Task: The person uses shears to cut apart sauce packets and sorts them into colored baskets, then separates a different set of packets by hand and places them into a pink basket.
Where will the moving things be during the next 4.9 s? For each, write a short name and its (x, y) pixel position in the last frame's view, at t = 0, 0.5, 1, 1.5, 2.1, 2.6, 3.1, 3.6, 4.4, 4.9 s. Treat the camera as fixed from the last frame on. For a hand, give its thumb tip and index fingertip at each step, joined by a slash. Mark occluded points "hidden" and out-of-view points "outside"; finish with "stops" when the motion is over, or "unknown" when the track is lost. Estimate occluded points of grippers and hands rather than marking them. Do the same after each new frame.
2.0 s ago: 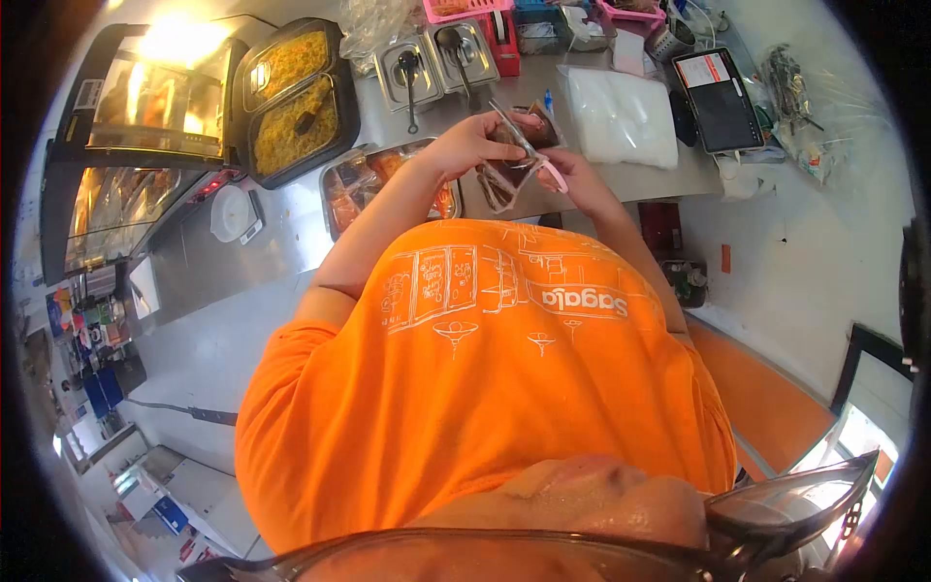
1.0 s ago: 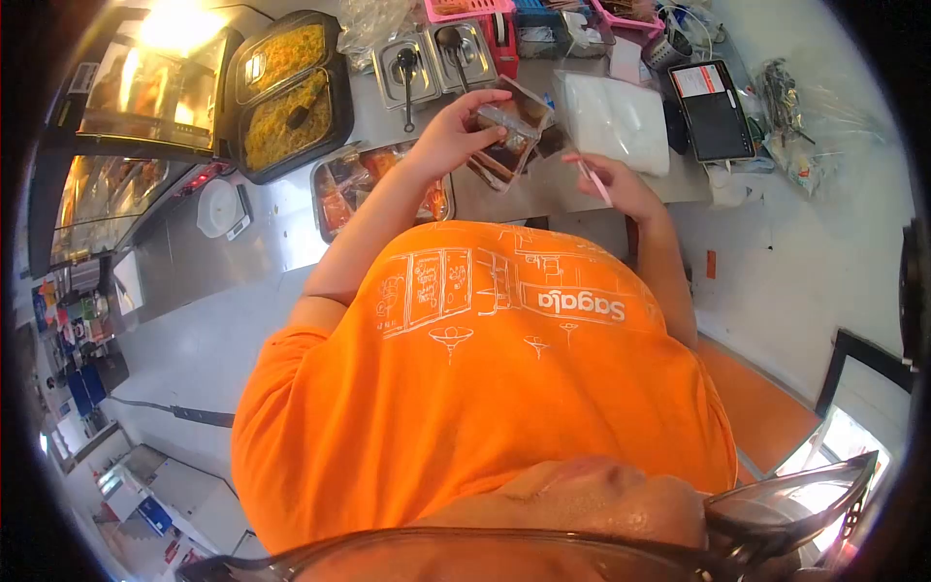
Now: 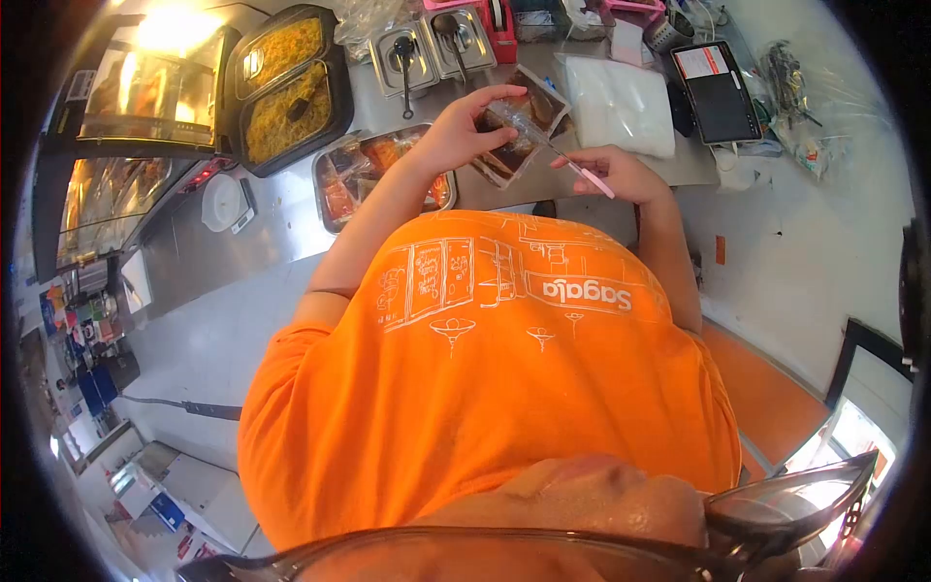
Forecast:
pink-handled shears: (570, 163) (566, 160) (551, 152) (536, 130) (585, 88) (588, 144) (578, 141) (565, 149) (569, 119) (601, 135)
bunch of dark sauce packets: (519, 128) (520, 125) (521, 126) (523, 134) (527, 110) (521, 102) (522, 115) (524, 127) (529, 123) (523, 117)
left hand: (513, 133)/(522, 91) (515, 134)/(527, 95) (515, 134)/(528, 97) (522, 137)/(538, 106) (517, 102)/(511, 74) (507, 103)/(519, 71) (511, 115)/(526, 82) (513, 133)/(534, 99) (525, 103)/(522, 77) (515, 113)/(522, 84)
right hand: (573, 192)/(557, 171) (568, 185)/(557, 166) (552, 180)/(543, 163) (531, 153)/(523, 129) (547, 103)/(557, 83) (591, 172)/(581, 154) (579, 171)/(569, 149) (566, 176)/(555, 155) (540, 130)/(543, 101) (592, 155)/(591, 141)

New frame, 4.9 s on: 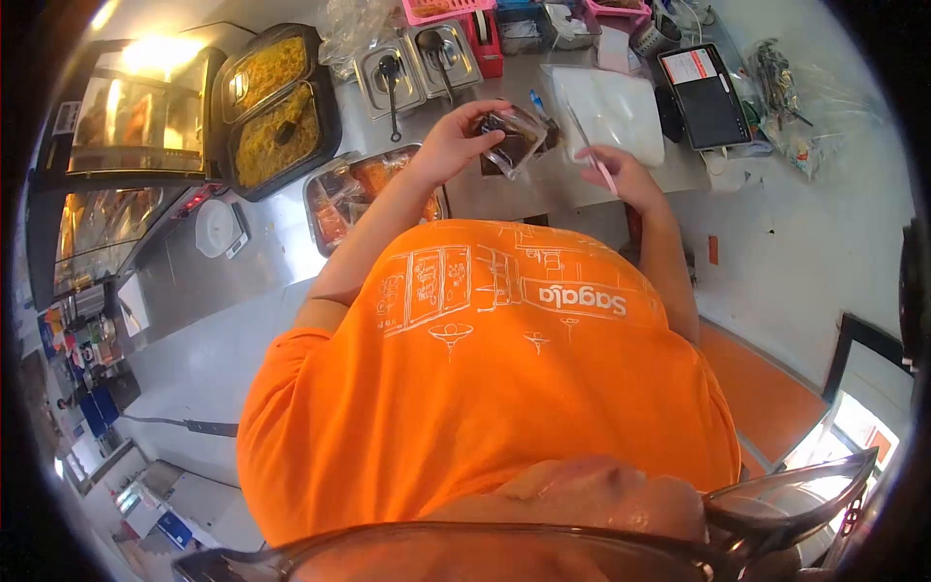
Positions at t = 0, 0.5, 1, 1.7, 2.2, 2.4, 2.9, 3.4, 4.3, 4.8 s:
pink-handled shears: (591, 151) (569, 172) (560, 173) (544, 174) (538, 171) (537, 151) (607, 112) stops
bunch of dark sauce packets: (512, 140) (517, 132) (513, 137) (518, 149) (524, 166) (523, 169) (497, 153) (518, 146) (509, 146) (507, 131)
left hand: (503, 136)/(510, 105) (500, 146)/(512, 107) (494, 151)/(507, 112) (502, 165)/(518, 117) (512, 180)/(534, 139) (516, 177)/(535, 139) (480, 155)/(477, 140) (489, 184)/(499, 170) (492, 180)/(498, 161) (500, 170)/(489, 152)
right hand: (582, 174)/(581, 158) (562, 199)/(556, 181) (559, 203)/(553, 186) (542, 203)/(537, 189) (532, 198)/(521, 167) (534, 185)/(527, 163) (608, 134)/(622, 123) (546, 146)/(548, 130) (531, 133)/(541, 125) (530, 121)/(525, 125)

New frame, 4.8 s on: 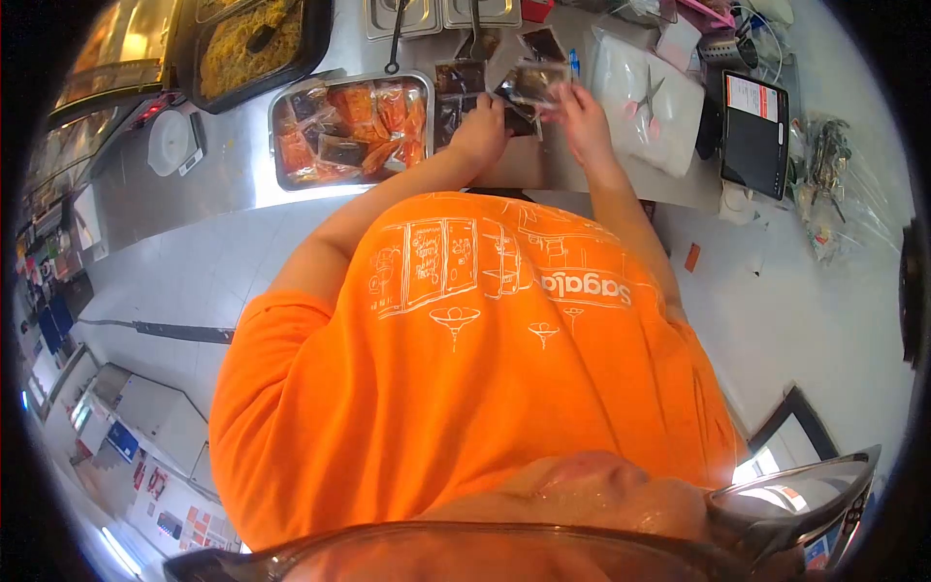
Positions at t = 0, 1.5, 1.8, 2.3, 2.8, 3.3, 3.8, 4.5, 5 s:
bunch of dark sauce packets: (529, 90) (521, 112) (522, 130) (511, 122) outside hidden hidden hidden hidden
brown sauce packet: hidden hidden hidden hidden hidden (513, 101) (504, 103) (532, 40) (531, 42)
left hand: (507, 131)/(500, 106) (491, 116)/(507, 114) (480, 107)/(509, 112) (493, 116)/(511, 120) (526, 99)/(522, 80) (462, 169)/(454, 153) (512, 154)/(515, 151) (288, 175)/(287, 157) (262, 188)/(259, 173)
right hand: (562, 89)/(553, 90) (567, 112)/(571, 114) (570, 137)/(572, 132) (532, 125)/(534, 115) outside outside (512, 108)/(523, 97) (540, 35)/(542, 43) (533, 38)/(551, 48)

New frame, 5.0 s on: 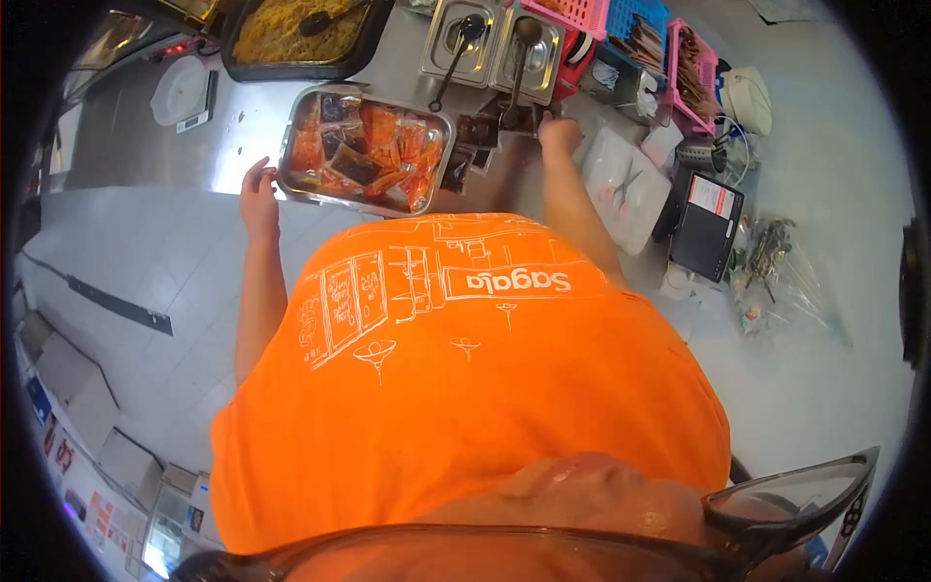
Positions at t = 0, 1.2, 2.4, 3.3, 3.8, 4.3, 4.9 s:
brown sauce packet: (547, 116) (622, 39) hidden hidden hidden hidden hidden
small stack of dark sauce packets: (477, 131) (477, 131) (502, 150) (635, 53) (627, 33) hidden hidden
pair of dark sauce packets: hidden hidden (460, 173) (460, 173) (491, 170) (526, 157) (511, 152)
left hand: (268, 175)/(269, 159) (303, 280)/(298, 273) (497, 146)/(496, 139) (468, 141)/(470, 124) (490, 154)/(487, 150) (486, 124)/(473, 107) (519, 154)/(515, 144)
right hand: (545, 111)/(556, 123) (611, 35)/(606, 27) (519, 151)/(518, 143) (646, 60)/(646, 54) (626, 37)/(621, 39) (542, 156)/(536, 150) (526, 154)/(524, 151)

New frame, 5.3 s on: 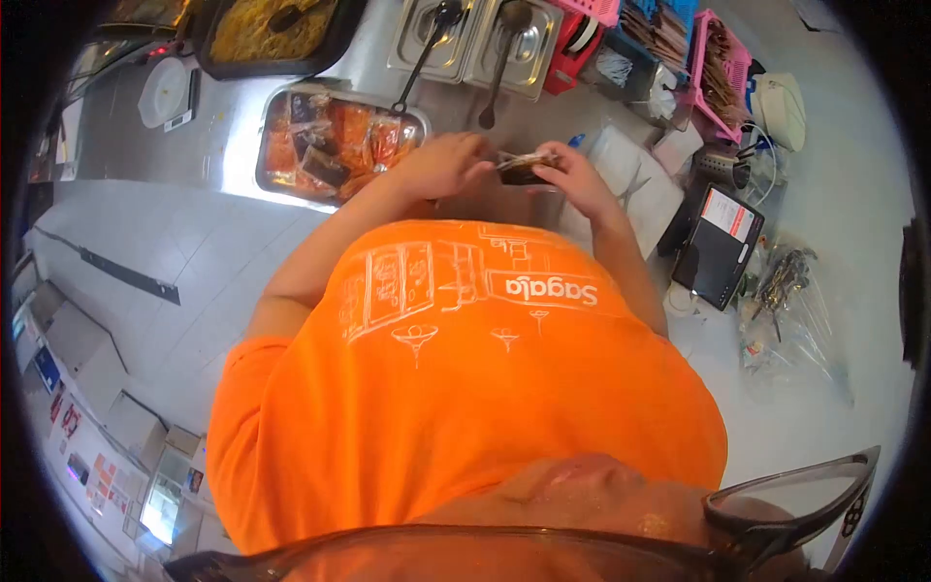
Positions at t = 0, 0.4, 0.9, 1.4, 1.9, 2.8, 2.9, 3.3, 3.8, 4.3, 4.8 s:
pair of dark sauce packets: (524, 169) (651, 6) hidden hidden hidden hidden hidden hidden hidden hidden hidden
dark sauce packet: hidden hidden (523, 168) (657, 3) hidden hidden hidden hidden hidden hidden hidden
strip of brown sauce packets: (324, 167) (324, 167) (324, 167) (324, 167) (324, 167) (333, 103) (327, 111) (447, 174) (433, 178) (448, 167) (428, 159)
left hand: (477, 170)/(480, 153) (456, 166)/(457, 157) (517, 151)/(515, 144) (454, 68)/(458, 42) (259, 194)/(253, 179) (259, 152)/(255, 134) (242, 162)/(251, 145) (313, 186)/(323, 173) (395, 190)/(398, 174) (424, 184)/(423, 170) (411, 149)/(435, 136)
right hand: (541, 164)/(539, 155) outside (633, 13)/outside outside outside (345, 137)/(344, 123) (347, 136)/(343, 126) (442, 174)/(445, 170) (442, 195)/(447, 190) (483, 156)/(484, 155) (611, 200)/(631, 204)

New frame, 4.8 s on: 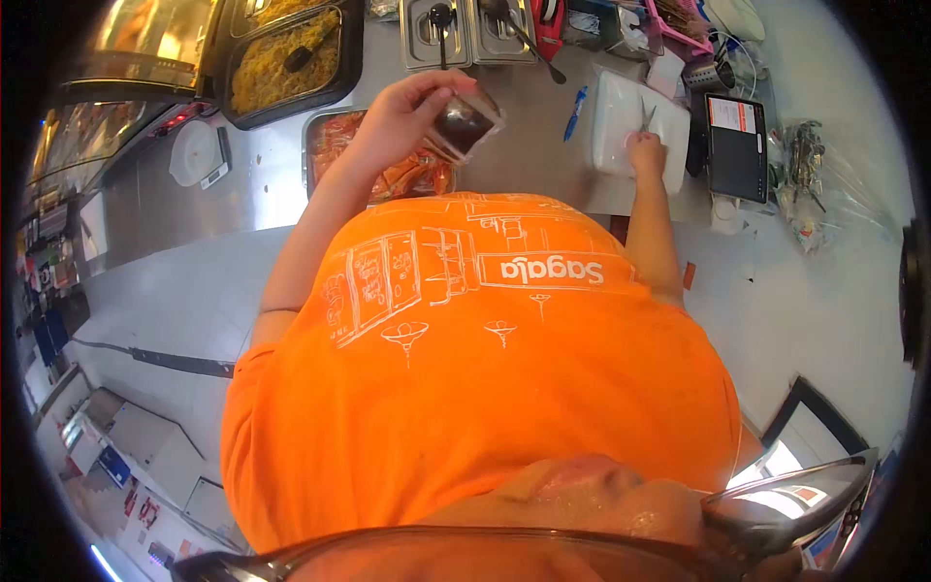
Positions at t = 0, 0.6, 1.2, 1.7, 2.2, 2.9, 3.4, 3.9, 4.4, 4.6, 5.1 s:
pink-handled shears: (644, 128) (655, 151) (602, 162) (594, 157) (583, 153) (580, 150) (607, 125) (636, 145) (617, 157) (611, 155) (593, 155)
strip of brown sauce packets: (463, 124) (511, 107) (542, 118) (539, 117) (543, 124) (545, 140) (550, 121) (550, 119) (556, 120) (554, 123) (552, 130)
left hand: (451, 96)/(467, 82) (500, 116)/(512, 72) (536, 130)/(554, 92) (532, 126)/(552, 90) (543, 132)/(558, 87) (555, 147)/(574, 115) (559, 101)/(546, 76) (558, 119)/(566, 82) (561, 126)/(578, 84) (558, 126)/(574, 85) (558, 135)/(574, 96)
right hand: (627, 136)/(646, 135) (648, 153)/(651, 148) (613, 203)/(589, 161) (604, 186)/(586, 159) (591, 182)/(575, 154) (588, 172)/(571, 150) (569, 149)/(583, 126) (636, 174)/(630, 150) (622, 185)/(608, 162) (621, 186)/(606, 164) (601, 184)/(585, 164)

